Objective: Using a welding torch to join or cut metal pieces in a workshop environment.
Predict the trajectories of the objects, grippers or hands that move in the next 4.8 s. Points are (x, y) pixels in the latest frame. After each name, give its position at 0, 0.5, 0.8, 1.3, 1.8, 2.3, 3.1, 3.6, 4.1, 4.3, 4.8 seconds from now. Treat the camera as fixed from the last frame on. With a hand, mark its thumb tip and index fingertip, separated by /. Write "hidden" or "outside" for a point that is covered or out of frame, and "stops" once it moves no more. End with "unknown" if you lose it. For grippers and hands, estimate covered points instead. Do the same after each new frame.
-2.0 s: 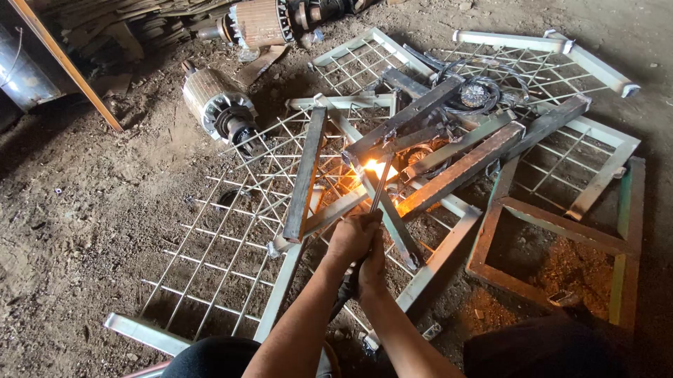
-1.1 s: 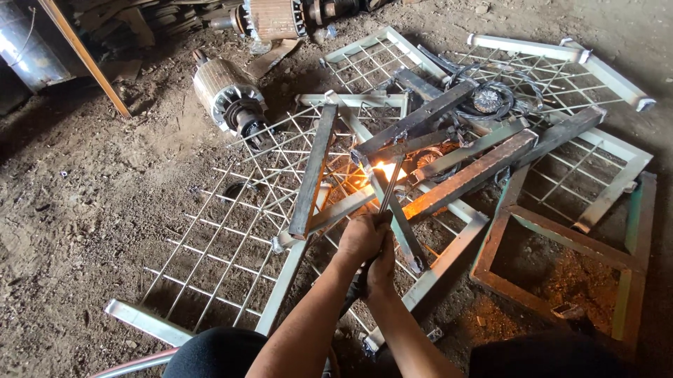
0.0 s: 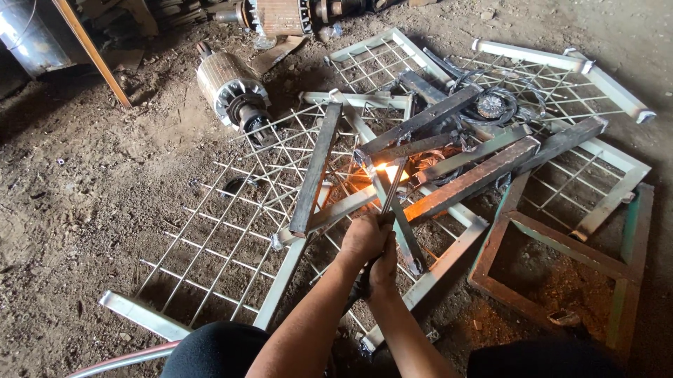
gas cutting torch: (387, 210) (388, 208) (388, 208) (389, 207) (389, 207) (413, 216) (420, 223) (427, 227) (443, 229) (450, 223) (439, 213)
square metal tube with a green side: (402, 227) (402, 227) (402, 227) (402, 227) (402, 227) (385, 200) (379, 209) (378, 213) (378, 204) (378, 204) (373, 209)
rust-brown square metal tube: (415, 148) (415, 148) (415, 148) (415, 148) (415, 148) (415, 148) (402, 143) (397, 146) (400, 139) (405, 135) (414, 147)
left hand: (390, 227)/(389, 219) (392, 227)/(395, 218) (395, 220)/(393, 219) (395, 222)/(395, 220) (393, 223)/(395, 217) (391, 218)/(386, 218) (402, 231)/(375, 234) (401, 232)/(376, 232) (401, 226)/(380, 226) (402, 225)/(388, 229) (389, 225)/(380, 230)
right hand: (395, 233)/(373, 221) (397, 234)/(373, 223) (397, 231)/(376, 221) (394, 228)/(376, 222) (399, 229)/(375, 221) (397, 228)/(395, 239) (401, 248)/(409, 247) (411, 258)/(421, 252) (422, 261)/(439, 253) (427, 254)/(437, 249) (422, 246)/(437, 233)

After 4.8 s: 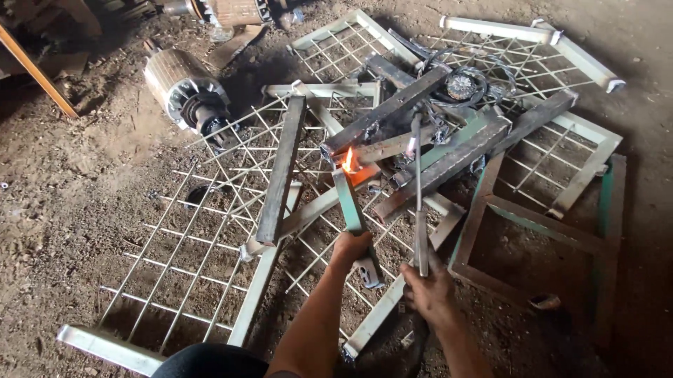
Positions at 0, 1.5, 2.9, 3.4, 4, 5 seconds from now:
gas cutting torch: (421, 226) (402, 240) (399, 241) (400, 240) (408, 239) (406, 244)
square metal tube with a green side: (353, 218) (320, 195) (320, 195) (320, 195) (320, 195) (329, 213)
rust-brown square metal tube: (391, 147) (392, 133) stops
left hand: (371, 235)/(363, 240) (391, 229)/(391, 244) (403, 240)/(400, 255) (404, 240)/(400, 255) (377, 220)/(372, 232) (314, 216)/(309, 212)
right hand: (405, 265)/(420, 247) (392, 280)/(407, 261) (408, 262)/(397, 266) (410, 261)/(394, 270) (414, 260)/(406, 271) (420, 265)/(413, 289)

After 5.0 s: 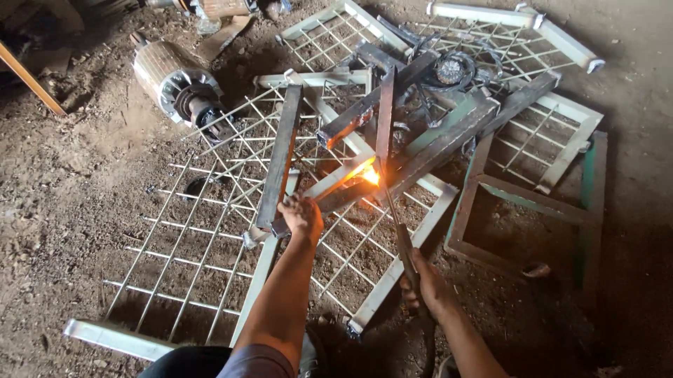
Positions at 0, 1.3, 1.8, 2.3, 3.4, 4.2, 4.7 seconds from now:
gas cutting torch: (402, 231) (401, 235) (400, 232) (401, 232) (413, 230) (473, 231) (583, 279)
square metal tube with a green side: (326, 204) (326, 206) (326, 204) (327, 205) (306, 134) (318, 132) (318, 132)
left hand: (310, 208)/(305, 204) (302, 217)/(298, 211) (303, 220)/(297, 206) (305, 216)/(300, 208) (290, 100)/(289, 79) (439, 239)/(424, 216) (492, 282)/(474, 278)
right hand: (417, 250)/(410, 273) (418, 254)/(398, 255) (421, 250)/(400, 252) (417, 251)/(401, 266) (425, 249)/(415, 268) (472, 251)/(445, 267) (520, 295)/(533, 282)

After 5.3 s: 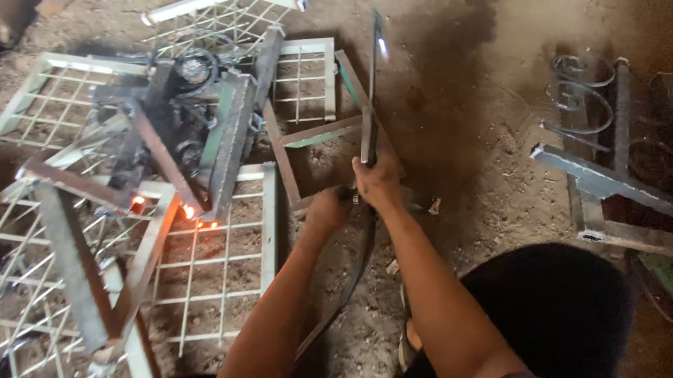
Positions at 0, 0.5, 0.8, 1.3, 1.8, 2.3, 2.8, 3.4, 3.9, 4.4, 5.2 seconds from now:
gas cutting torch: (369, 124) (404, 110) (416, 100) (415, 94) (391, 127) (381, 132) (377, 140) (378, 127) (381, 114) (386, 81) (364, 61)
green and rust-brown metal frame: (324, 133) (324, 133) (324, 133) (324, 133) (324, 133) (327, 132) (326, 134) (325, 134) (343, 144) (337, 130) (205, 118)
short black metal tube: (405, 198) (396, 206) (398, 198) (427, 88) stops
left hand: (352, 193)/(353, 189) (395, 161)/(395, 161) (394, 162)/(404, 155) (411, 117)/(407, 100) (362, 204)/(356, 192) (351, 198)/(344, 186) (349, 200)/(344, 192) (348, 205)/(340, 201) (381, 211)/(378, 209) (370, 192)/(364, 181) (220, 161)/(194, 154)
right hand: (356, 160)/(369, 157) (391, 141)/(399, 135) (404, 131)/(419, 110) (401, 124)/(411, 123) (386, 158)/(394, 154) (377, 163)/(383, 159) (374, 170)/(383, 155) (373, 159)/(383, 160) (376, 148)/(384, 138) (378, 136)/(387, 125) (356, 138)/(377, 75)

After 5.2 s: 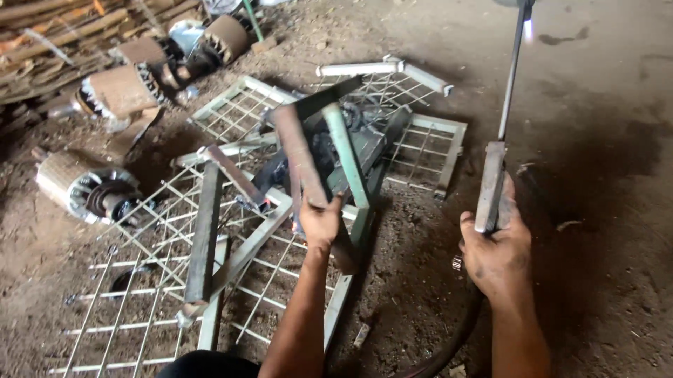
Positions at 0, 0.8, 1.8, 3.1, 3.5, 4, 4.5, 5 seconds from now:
gas cutting torch: (493, 163) (452, 179) (476, 181) (385, 191) (381, 207) (396, 217) (396, 217) (401, 222)
green and rust-brown metal frame: (336, 158) (323, 182) (419, 191) (385, 216) stops
left hand: (340, 195)/(322, 182) (328, 211)/(322, 205) (381, 182)/(386, 184) (358, 276)/(350, 268) (369, 330)/(363, 311) (359, 335)/(355, 320) (418, 296)/(410, 272) (428, 297)/(422, 273)
right hand: (466, 219)/(501, 176) (433, 233)/(460, 192) (455, 237)/(478, 201) (388, 236)/(402, 192) (388, 243)/(400, 204) (395, 245)/(406, 220) (391, 233)/(410, 218) (398, 232)/(408, 233)

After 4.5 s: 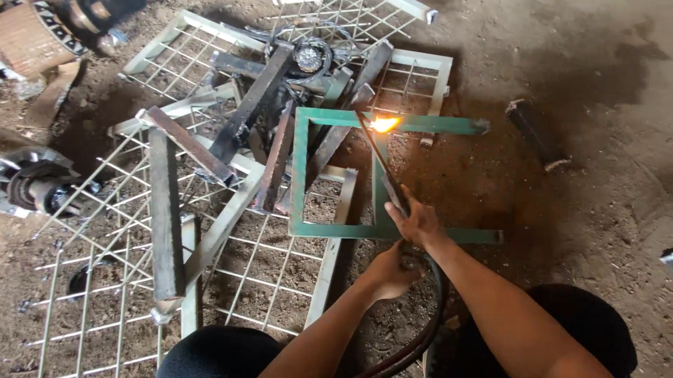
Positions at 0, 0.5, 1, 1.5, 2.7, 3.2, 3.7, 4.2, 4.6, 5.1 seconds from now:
left hand: (425, 275)/(412, 248) (434, 273)/(424, 246) (434, 274)/(423, 245) (437, 272)/(423, 245) stops
right hand: (388, 206)/(406, 185) (396, 204)/(405, 201) (395, 203)/(404, 189) stops

